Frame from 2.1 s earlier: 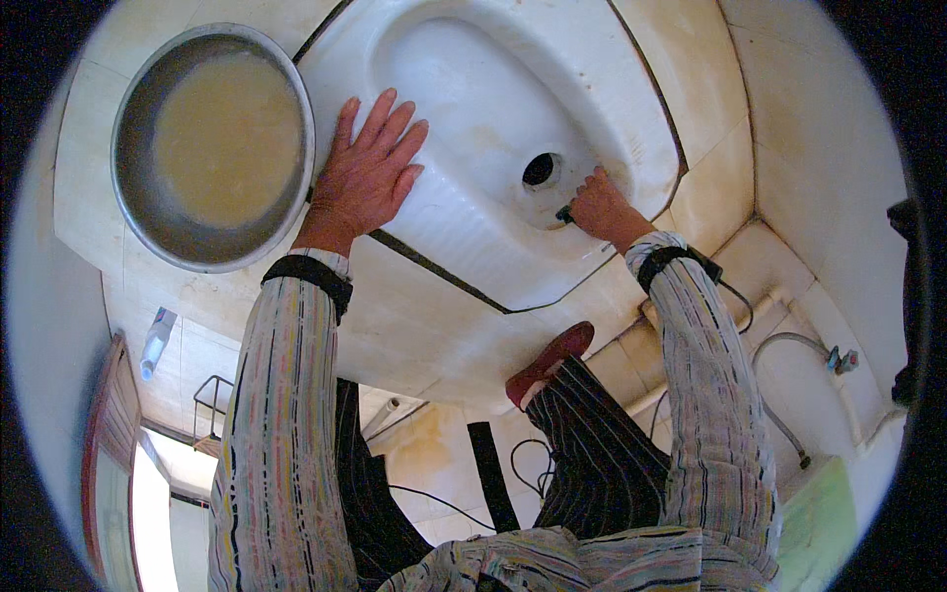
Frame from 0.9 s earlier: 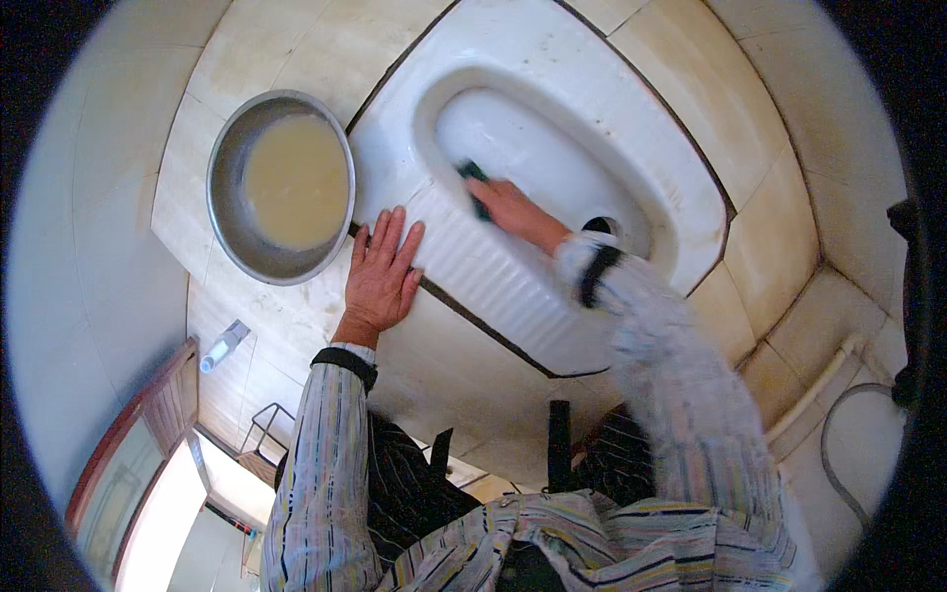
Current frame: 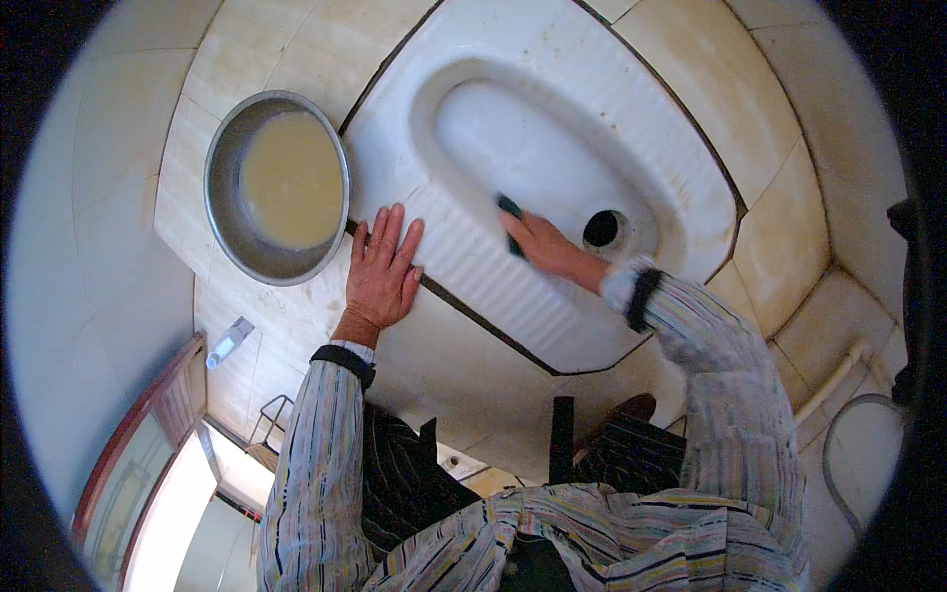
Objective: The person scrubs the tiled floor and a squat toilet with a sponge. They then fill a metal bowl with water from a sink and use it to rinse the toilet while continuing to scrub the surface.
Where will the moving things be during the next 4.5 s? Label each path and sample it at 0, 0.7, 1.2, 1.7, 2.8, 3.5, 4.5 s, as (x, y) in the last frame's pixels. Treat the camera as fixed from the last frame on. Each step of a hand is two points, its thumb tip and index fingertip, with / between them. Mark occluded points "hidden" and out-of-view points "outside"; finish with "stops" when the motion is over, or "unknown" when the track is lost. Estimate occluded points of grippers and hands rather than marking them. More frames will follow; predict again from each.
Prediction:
dark green scouring sponge: (511, 222) (492, 203) (559, 264) (496, 98) (448, 142) (485, 152) (612, 172)
right hand: (494, 216)/(498, 222) (484, 198)/(493, 221) (548, 260)/(551, 268) (504, 83)/(502, 80) (453, 153)/(451, 153) (498, 166)/(476, 136) (589, 179)/(594, 177)

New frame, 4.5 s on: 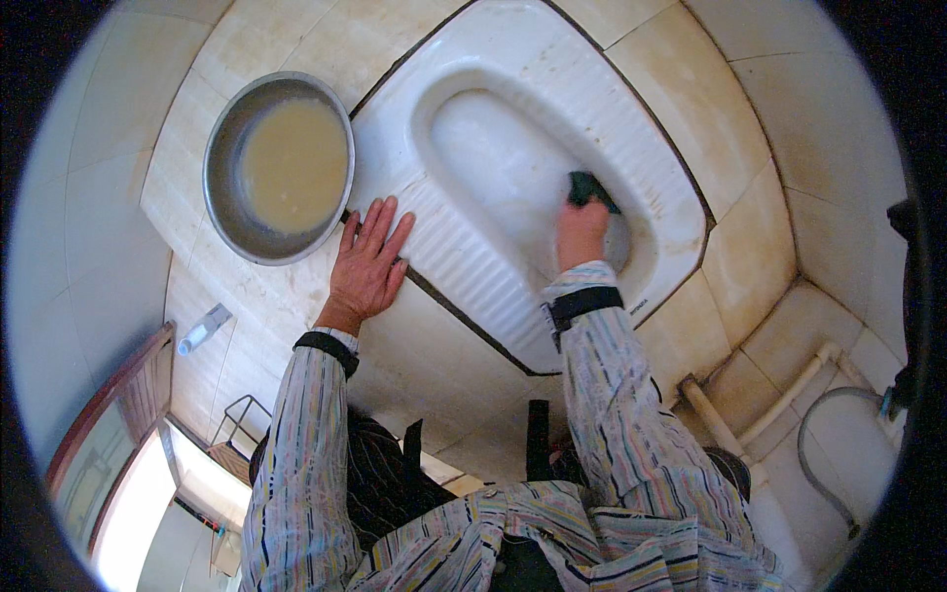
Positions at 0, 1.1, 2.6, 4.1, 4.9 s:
dark green scouring sponge: (590, 191) (481, 97) (582, 166) (595, 172) (607, 189)
right hand: (568, 196)/(573, 195) (500, 98)/(488, 86) (561, 164)/(565, 168) (583, 179)/(587, 159) (589, 202)/(595, 193)

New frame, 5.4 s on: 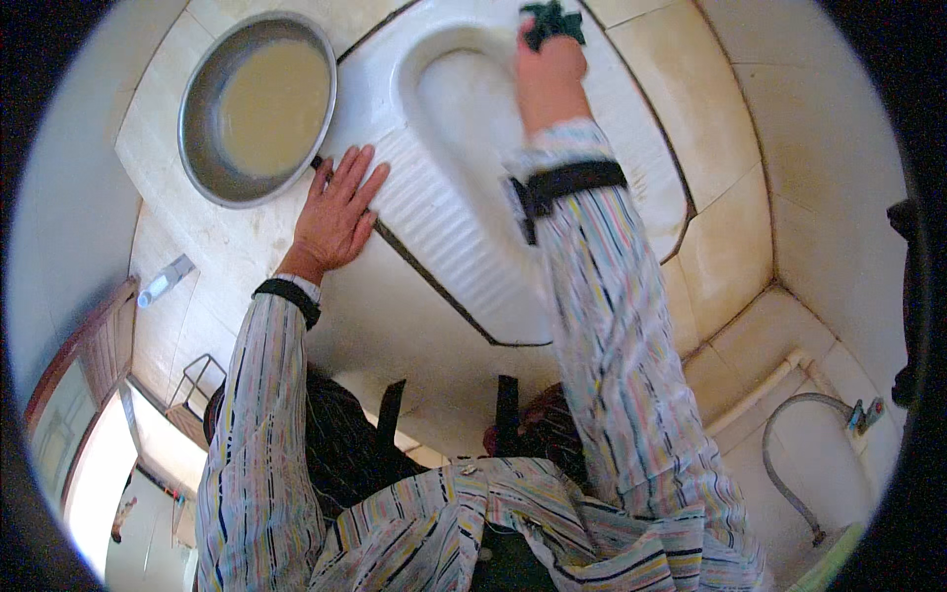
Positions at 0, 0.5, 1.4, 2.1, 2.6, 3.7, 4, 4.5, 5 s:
dark green scouring sponge: (552, 25) (536, 39) (529, 104) (586, 167) hidden (612, 206) (578, 268) (564, 260) (571, 258)
left hand: (369, 211)/(383, 164) (378, 205)/(388, 162) (413, 203)/(419, 161) (401, 206)/(413, 164) (401, 198)/(411, 157) (392, 204)/(407, 163) (396, 205)/(411, 163) (387, 205)/(402, 161) (382, 207)/(398, 165)
right hand: (522, 35)/(530, 38) (559, 41)/(532, 27) (539, 103)/(535, 96) (592, 162)/(594, 161) (613, 198)/(617, 196) (596, 236)/(603, 232) (570, 261)/(576, 259) (562, 261)/(559, 259) (579, 263)/(567, 259)

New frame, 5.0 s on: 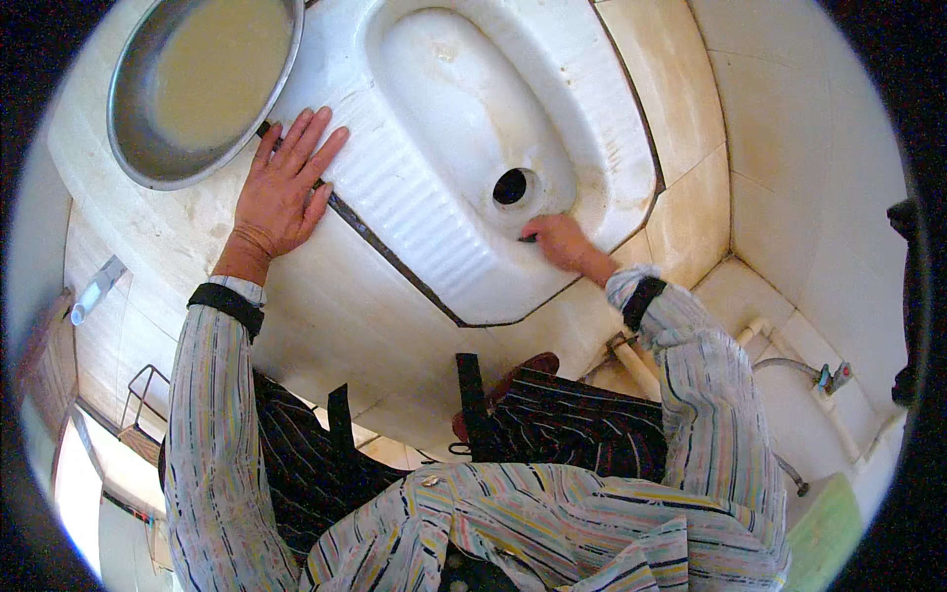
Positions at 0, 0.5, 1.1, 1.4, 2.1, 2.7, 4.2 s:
round metal bowl: (206, 80) (226, 55) (344, 88) (558, 176) (302, 57) (286, 75) (280, 76)
dark green scouring sponge: (528, 237) (517, 238) (527, 197) (535, 202) (550, 212) hidden (477, 211)
left hand: (321, 181)/(341, 131) (201, 144)/(237, 142) (249, 169)/(246, 135) (400, 183)/(406, 96) (232, 134)/(222, 115) (220, 170)/(185, 149) (205, 169)/(200, 156)
right hand: (537, 242)/(523, 238) (533, 243)/(509, 240) (552, 196)/(531, 168) (541, 190)/(519, 172) (554, 209)/(561, 210) (555, 223)/(562, 222) (495, 231)/(482, 208)

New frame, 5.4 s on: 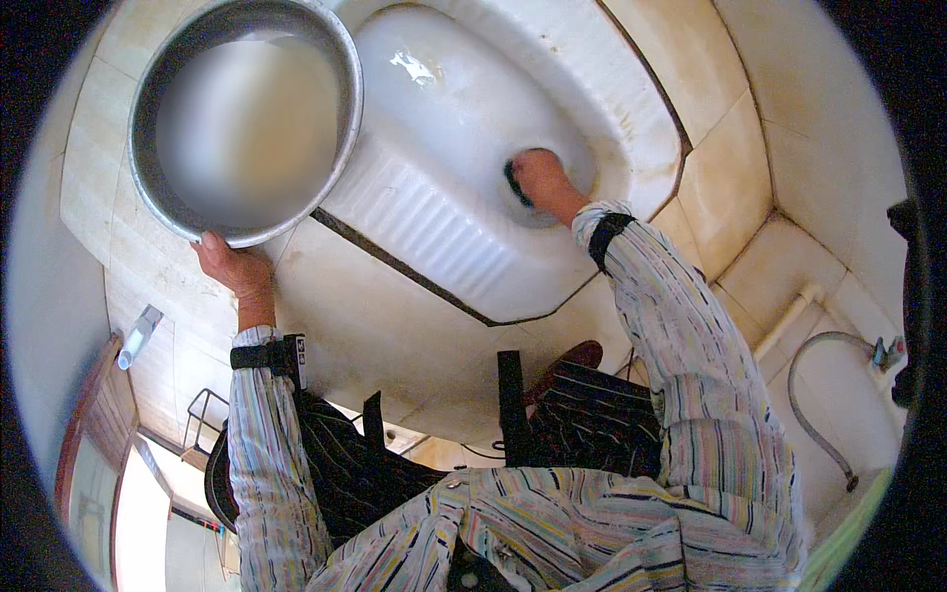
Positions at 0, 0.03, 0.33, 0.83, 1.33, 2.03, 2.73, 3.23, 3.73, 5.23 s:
round metal bowl: (246, 120) (246, 122) (244, 120) (244, 119) (245, 114) (245, 114) (251, 109) (259, 112) (262, 112) (271, 108)
dark green scouring sponge: (516, 181) (513, 171) (516, 209) (503, 169) (514, 127) (495, 193) (491, 192) (556, 195) (590, 149) (547, 208)
left hand: (211, 226)/(213, 214) (209, 226)/(213, 214) (222, 219)/(217, 222) (206, 230)/(222, 220) (220, 220)/(207, 210) (220, 218)/(207, 205) (235, 212)/(213, 204) (229, 220)/(206, 211) (231, 217)/(210, 211) (228, 215)/(203, 195)
right hand: (513, 173)/(517, 171) (511, 162)/(515, 162) (509, 197)/(514, 197) (505, 165)/(507, 164) (516, 114)/(521, 122) (490, 179)/(496, 173) (485, 184)/(485, 182) (538, 182)/(539, 182) (552, 164)/(555, 160) (541, 195)/(545, 190)

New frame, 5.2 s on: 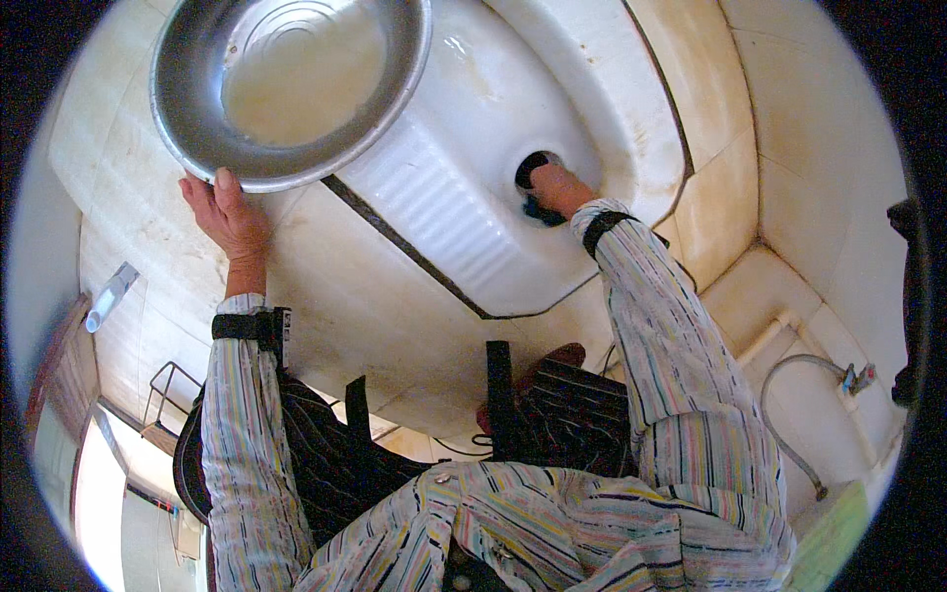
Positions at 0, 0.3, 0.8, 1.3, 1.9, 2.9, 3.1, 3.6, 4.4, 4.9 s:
round metal bowl: (290, 65) (298, 68) (299, 68) (284, 66) (268, 65) (280, 66) stops
dark green scouring sponge: (542, 210) (528, 211) (527, 211) (510, 204) hidden hidden hidden hidden (599, 167) (600, 155)
left hand: (226, 171)/(201, 147) (232, 172)/(203, 147) (230, 172)/(202, 148) (222, 179)/(208, 160) (225, 173)/(204, 165) (214, 178)/(210, 160) (228, 178)/(218, 159) (224, 176)/(218, 156) (213, 177)/(213, 158) (233, 169)/(211, 152)
right hand: (538, 196)/(541, 192) (529, 200)/(525, 198) (519, 199)/(524, 192) (508, 186)/(518, 183) (546, 152)/(548, 149) (540, 163)/(537, 152) (553, 186)/(554, 186) (548, 174)/(552, 171) (609, 195)/(600, 189) (601, 174)/(603, 165)

